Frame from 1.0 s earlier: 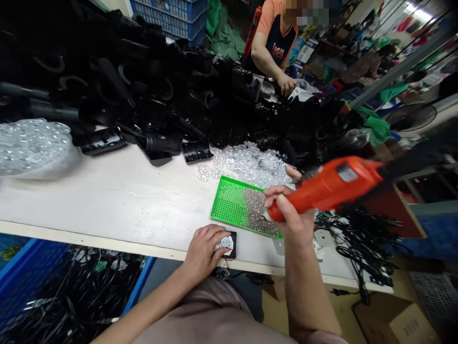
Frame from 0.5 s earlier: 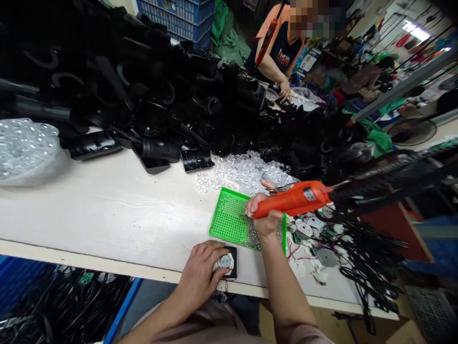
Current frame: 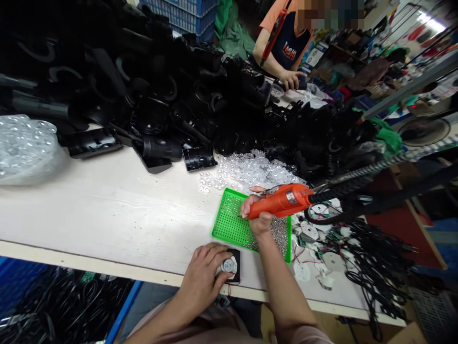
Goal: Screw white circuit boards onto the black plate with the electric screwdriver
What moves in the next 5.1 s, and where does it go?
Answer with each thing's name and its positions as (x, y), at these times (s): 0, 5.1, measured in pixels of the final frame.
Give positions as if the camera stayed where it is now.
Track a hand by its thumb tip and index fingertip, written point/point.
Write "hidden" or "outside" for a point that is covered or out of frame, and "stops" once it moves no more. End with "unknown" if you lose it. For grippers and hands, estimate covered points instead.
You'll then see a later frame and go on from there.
white bowl of clear lenses: (23, 149) (92, 179)
left hand: (227, 268)/(232, 257) (88, 184)/(91, 175)

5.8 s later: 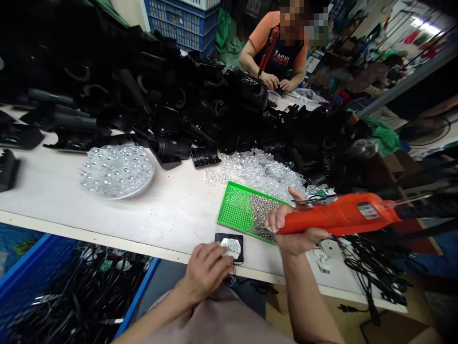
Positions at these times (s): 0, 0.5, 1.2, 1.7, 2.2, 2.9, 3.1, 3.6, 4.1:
orange electric screwdriver: (336, 216) (273, 183) (310, 206) (265, 235) (274, 246) (266, 187) (297, 181) (272, 240) (268, 247)
right hand: (328, 231)/(287, 189) (266, 196)/(247, 177) (308, 221)/(262, 184) (256, 261)/(232, 218) (264, 255)/(229, 226) (254, 197)/(240, 181) (281, 197)/(263, 169) (261, 264)/(238, 217) (255, 268)/(233, 225)

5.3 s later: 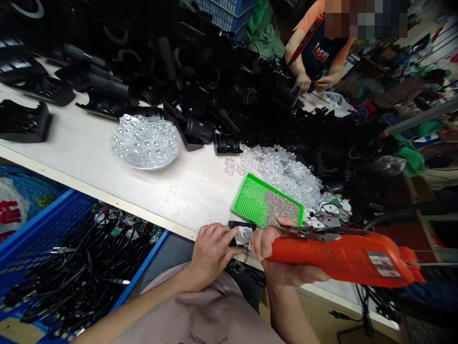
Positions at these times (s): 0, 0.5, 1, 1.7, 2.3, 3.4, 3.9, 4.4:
orange electric screwdriver: (342, 258) (300, 235) (303, 209) (305, 186) (363, 201) (359, 244) (325, 242) (321, 243)
black square plate: (241, 233) (238, 232) (242, 232) (251, 231) (251, 228) (250, 234) stops
left hand: (236, 245)/(238, 236) (234, 245)/(240, 243) (234, 245)/(239, 243) (248, 236)/(250, 224) (249, 227)/(250, 213) (246, 239)/(248, 220) (244, 237)/(247, 222) (244, 236)/(247, 223)
right hand: (338, 279)/(283, 221) (284, 252)/(261, 216) unknown

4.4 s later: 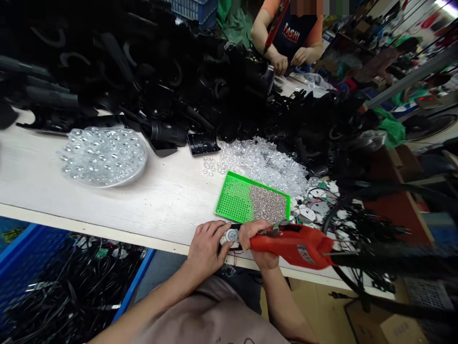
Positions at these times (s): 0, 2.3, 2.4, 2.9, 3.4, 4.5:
orange electric screwdriver: (295, 245) (287, 102) stops
right hand: (267, 252)/(242, 237) (196, 290)/(182, 282) (235, 262)/(222, 251) (252, 231)/(242, 224) (246, 221)/(250, 199) (257, 211)/(248, 203)

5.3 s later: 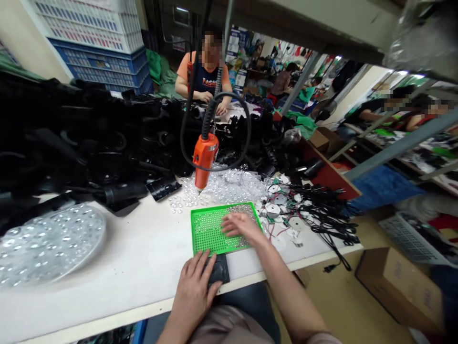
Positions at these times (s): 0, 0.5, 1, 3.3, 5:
right hand: (224, 213)/(221, 222) (250, 203)/(244, 203) (266, 192)/(260, 200) (302, 201)/(302, 207) (277, 183)/(276, 180)

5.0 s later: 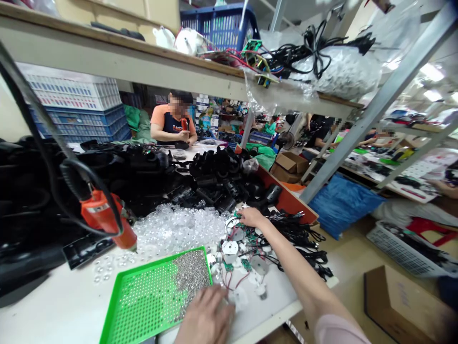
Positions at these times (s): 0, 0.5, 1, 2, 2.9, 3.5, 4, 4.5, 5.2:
white circuit board with wires and power cord: (235, 220) (243, 216) (257, 216) (183, 333) outside outside outside stops
left hand: (231, 313)/(234, 301) (244, 231)/(237, 211) unknown
right hand: (238, 220)/(238, 215) (254, 199)/(250, 200) (293, 166)/(287, 167) unknown

